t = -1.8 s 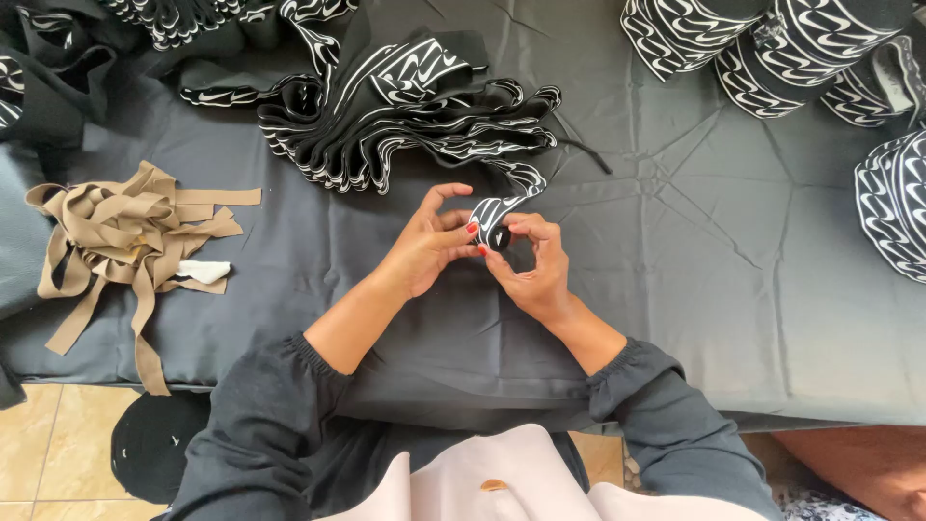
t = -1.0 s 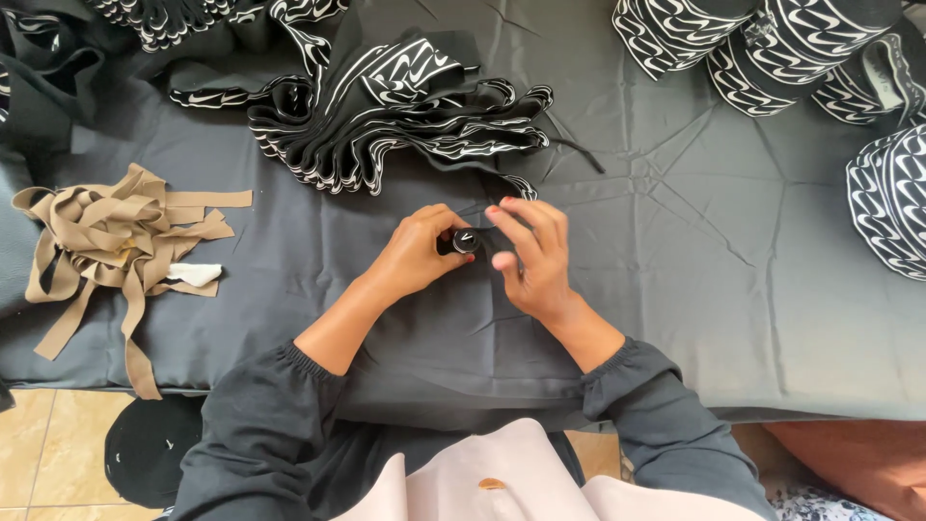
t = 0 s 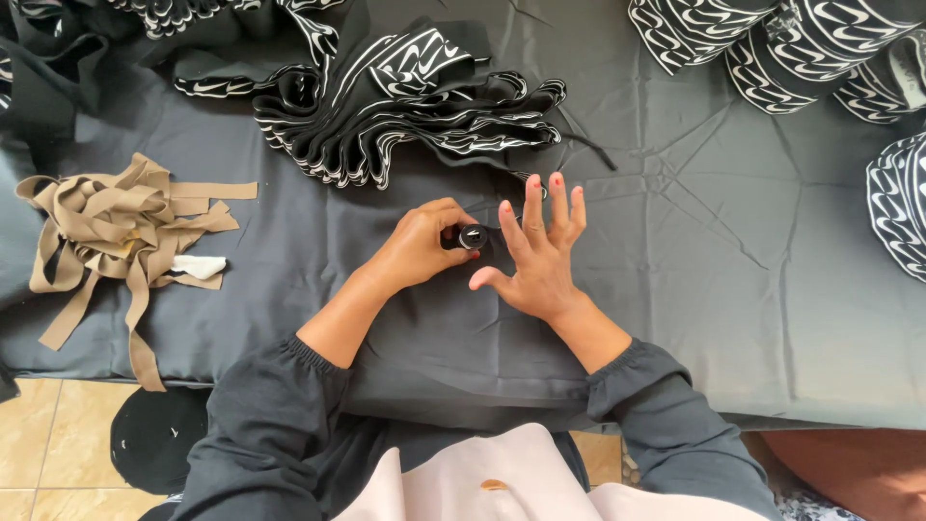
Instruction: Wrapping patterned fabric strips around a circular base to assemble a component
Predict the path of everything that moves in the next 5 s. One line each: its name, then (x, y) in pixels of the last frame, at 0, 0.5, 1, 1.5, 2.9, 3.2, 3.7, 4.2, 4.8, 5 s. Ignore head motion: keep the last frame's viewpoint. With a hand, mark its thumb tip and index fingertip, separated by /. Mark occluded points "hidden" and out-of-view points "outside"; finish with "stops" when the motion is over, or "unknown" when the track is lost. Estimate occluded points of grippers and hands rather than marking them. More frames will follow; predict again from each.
left hand: (471, 262)/(473, 236) (470, 256)/(471, 231) (471, 247)/(468, 224) (457, 234)/(478, 211) (477, 250)/(466, 223) (477, 252)/(475, 223) (478, 252)/(467, 228) (473, 245)/(464, 222) (480, 248)/(484, 209) (470, 241)/(480, 210)
right hand: (466, 283)/(497, 201) (473, 246)/(485, 208) (475, 241)/(493, 230) (483, 229)/(496, 222) (476, 238)/(491, 203) (468, 248)/(486, 200) (455, 270)/(469, 194) (480, 235)/(493, 222) (492, 220)/(499, 218) (492, 223)/(497, 218)

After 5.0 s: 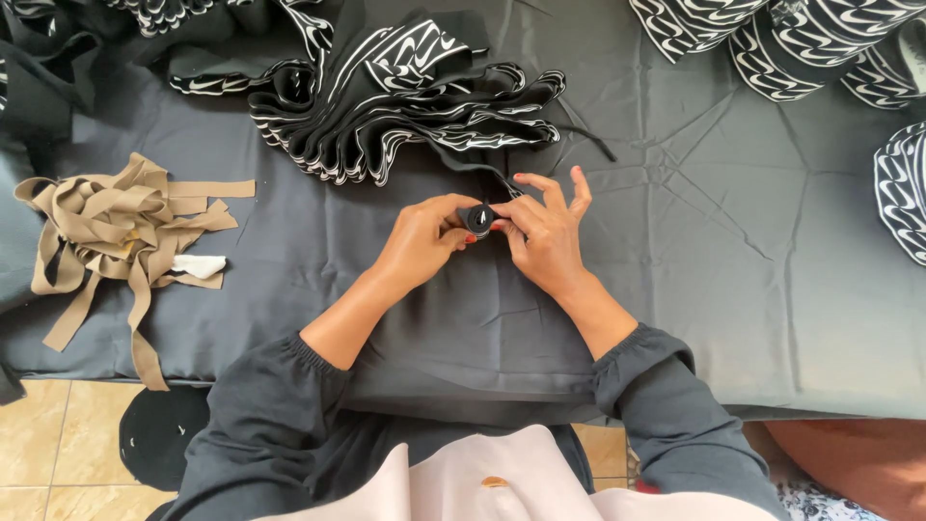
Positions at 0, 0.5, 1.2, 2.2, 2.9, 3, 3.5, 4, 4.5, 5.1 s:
black-and-white patterned band with rolled end: (479, 219) (476, 222) (473, 232) (461, 224) (456, 225) (456, 224) (466, 227) stops
left hand: (470, 235)/(479, 204) (476, 242)/(480, 208) (481, 254)/(474, 219) (480, 239)/(467, 211) (476, 241)/(459, 219) (477, 243)/(461, 218) (475, 249)/(467, 214) (477, 249)/(473, 220) (476, 249)/(466, 219) (477, 244)/(464, 223)
right hand: (491, 216)/(496, 212) (488, 220)/(493, 213) (493, 219)/(499, 219) (448, 266)/(452, 206) (443, 280)/(445, 213) (446, 275)/(447, 211) (471, 247)/(483, 208) (485, 243)/(497, 240) (522, 207)/(523, 180) (595, 146)/(615, 133)

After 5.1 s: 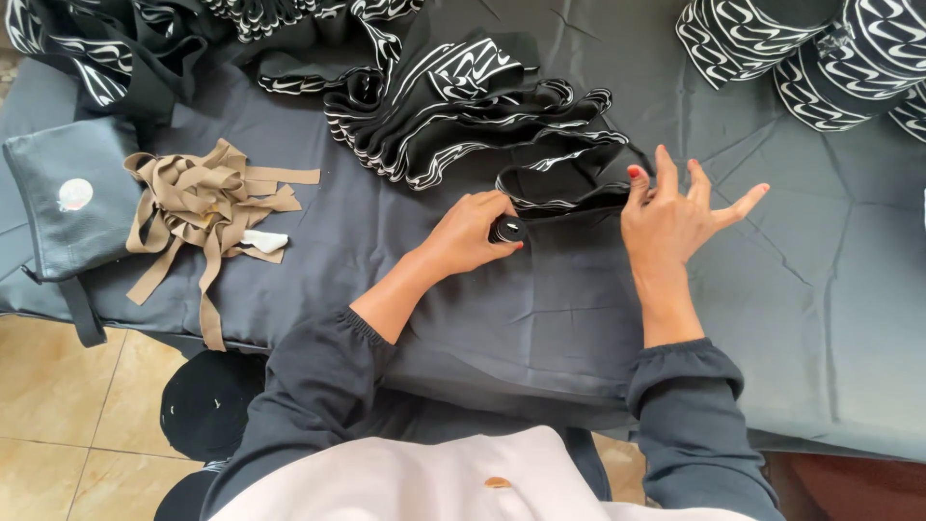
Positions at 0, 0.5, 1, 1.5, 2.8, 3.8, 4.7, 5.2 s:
left hand: (518, 245)/(507, 224) (514, 253)/(511, 222) (515, 256)/(511, 224) (515, 255)/(512, 224) (517, 252)/(513, 223) (521, 244)/(523, 208) (516, 250)/(523, 215) (514, 256)/(518, 220)
right hand: (639, 160)/(660, 149) (573, 232)/(571, 208) (514, 253)/(525, 217) (531, 238)/(542, 220) (538, 234)/(538, 229) (525, 230)/(540, 218) (533, 230)/(541, 224) (516, 241)/(531, 189)

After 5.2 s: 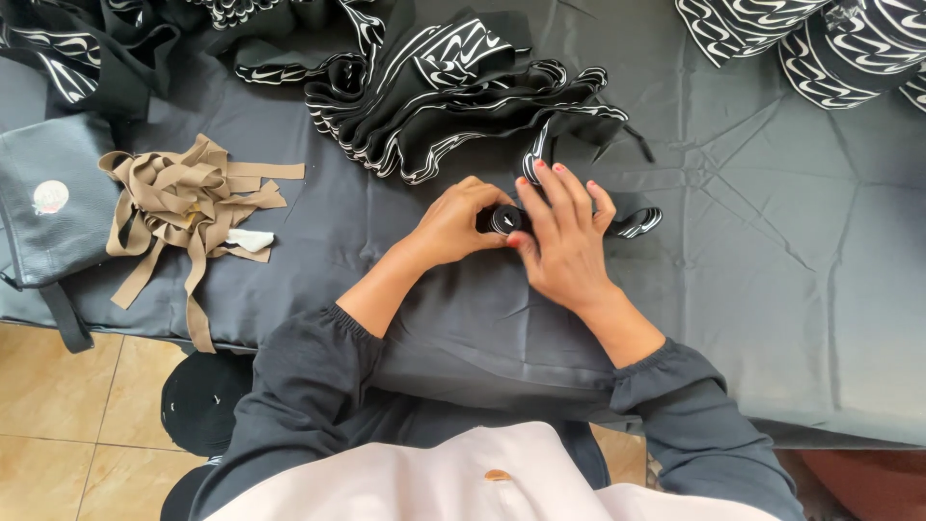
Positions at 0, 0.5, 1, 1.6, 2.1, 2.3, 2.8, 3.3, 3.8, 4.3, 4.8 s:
left hand: (508, 248)/(511, 211) (507, 245)/(500, 215) (511, 243)/(507, 209) (514, 250)/(507, 210) (497, 222)/(506, 211) (495, 228)/(499, 217) (507, 254)/(519, 214) (504, 241)/(503, 204) stops
right hand: (507, 235)/(522, 180) (481, 271)/(499, 187) (526, 229)/(530, 215) (519, 225)/(533, 222) (530, 218)/(541, 215) (528, 219)/(542, 215) (532, 221)/(535, 219) (528, 224)/(527, 206) (509, 234)/(515, 189) (489, 259)/(519, 182) (492, 244)/(512, 179)

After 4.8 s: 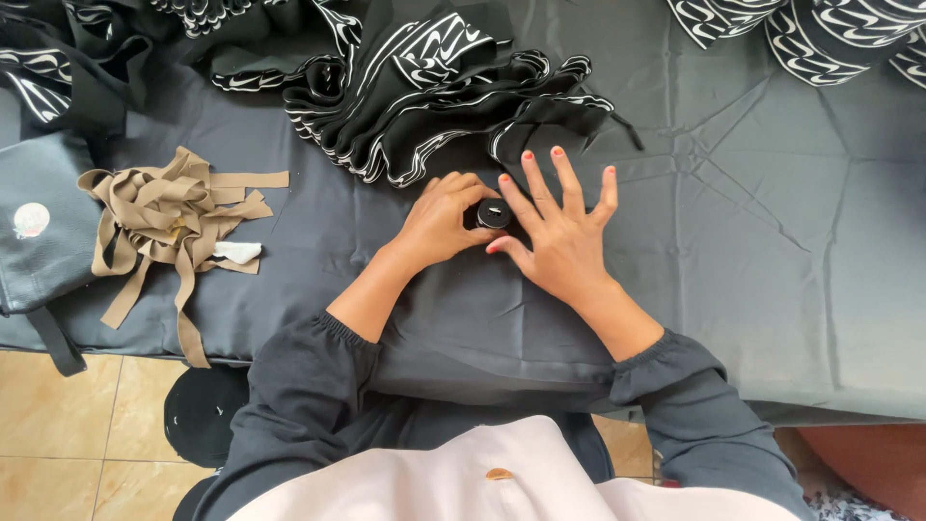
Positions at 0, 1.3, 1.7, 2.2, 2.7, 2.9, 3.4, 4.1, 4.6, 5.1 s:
black-and-white patterned band with rolled end: (492, 214) (501, 218) (500, 228) (496, 219) (498, 217) (498, 222) (498, 236) (490, 237) (496, 254) (486, 245)
thin dark fabric strip: (627, 127) (627, 127) (627, 127) (627, 127) (627, 127) (627, 127) (627, 127) (627, 127) (627, 127) (538, 218)
left hand: (494, 239)/(495, 204) (489, 229)/(501, 204) (495, 251)/(508, 214) (500, 244)/(491, 209) (508, 251)/(505, 199) (480, 229)/(501, 203) (493, 264)/(503, 224) (492, 265)/(496, 225) (495, 283)/(504, 243) (491, 273)/(495, 240)
right hand: (483, 243)/(499, 177) (523, 216)/(532, 210) (521, 218)/(528, 218) (519, 228)/(526, 219) (509, 225)/(522, 216) (510, 223)/(520, 212) (516, 222)/(525, 213) (527, 253)/(530, 159) (533, 174)/(518, 154) (562, 122)/(555, 124)

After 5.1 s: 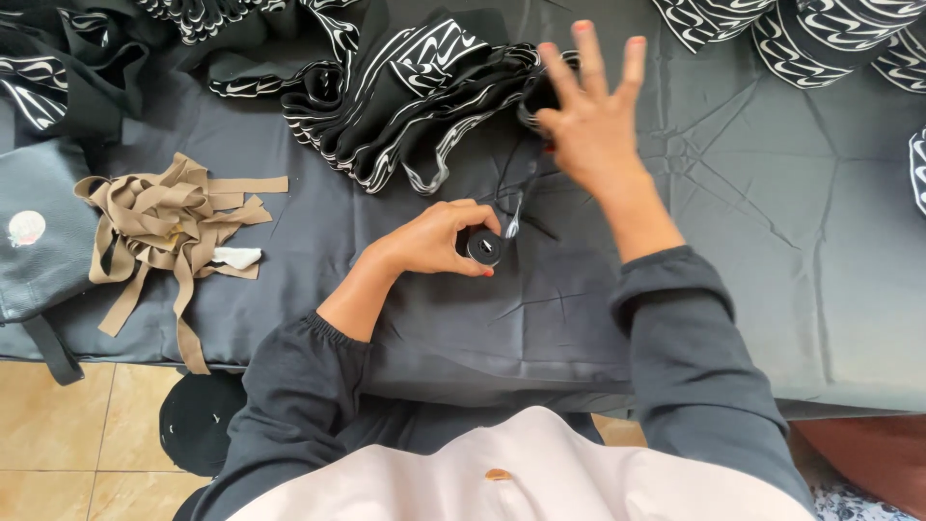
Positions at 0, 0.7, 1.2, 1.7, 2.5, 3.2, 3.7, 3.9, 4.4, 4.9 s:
black-and-white patterned band with rolled end: (485, 247) (484, 252) (479, 231) (463, 196) (481, 244) (482, 231) stops
thin dark fabric strip: (535, 220) (582, 177) hidden hidden (551, 183) (560, 138) (499, 169) (493, 176) (482, 174) (476, 141)
left hand: (490, 275)/(493, 242) (486, 282)/(486, 250) (488, 254)/(482, 222) (479, 215)/(455, 190) (487, 271)/(495, 236) (491, 257)/(487, 220) (487, 259)/(490, 218) stops
right hand: (557, 125)/(550, 127) (637, 150)/(651, 139) (601, 112)/(588, 77) (785, 111)/(846, 91) (588, 208)/(580, 175) (560, 111)/(577, 108) (512, 197)/(511, 166) (510, 194)/(493, 175) (499, 193)/(491, 184) (486, 163)/(477, 136)

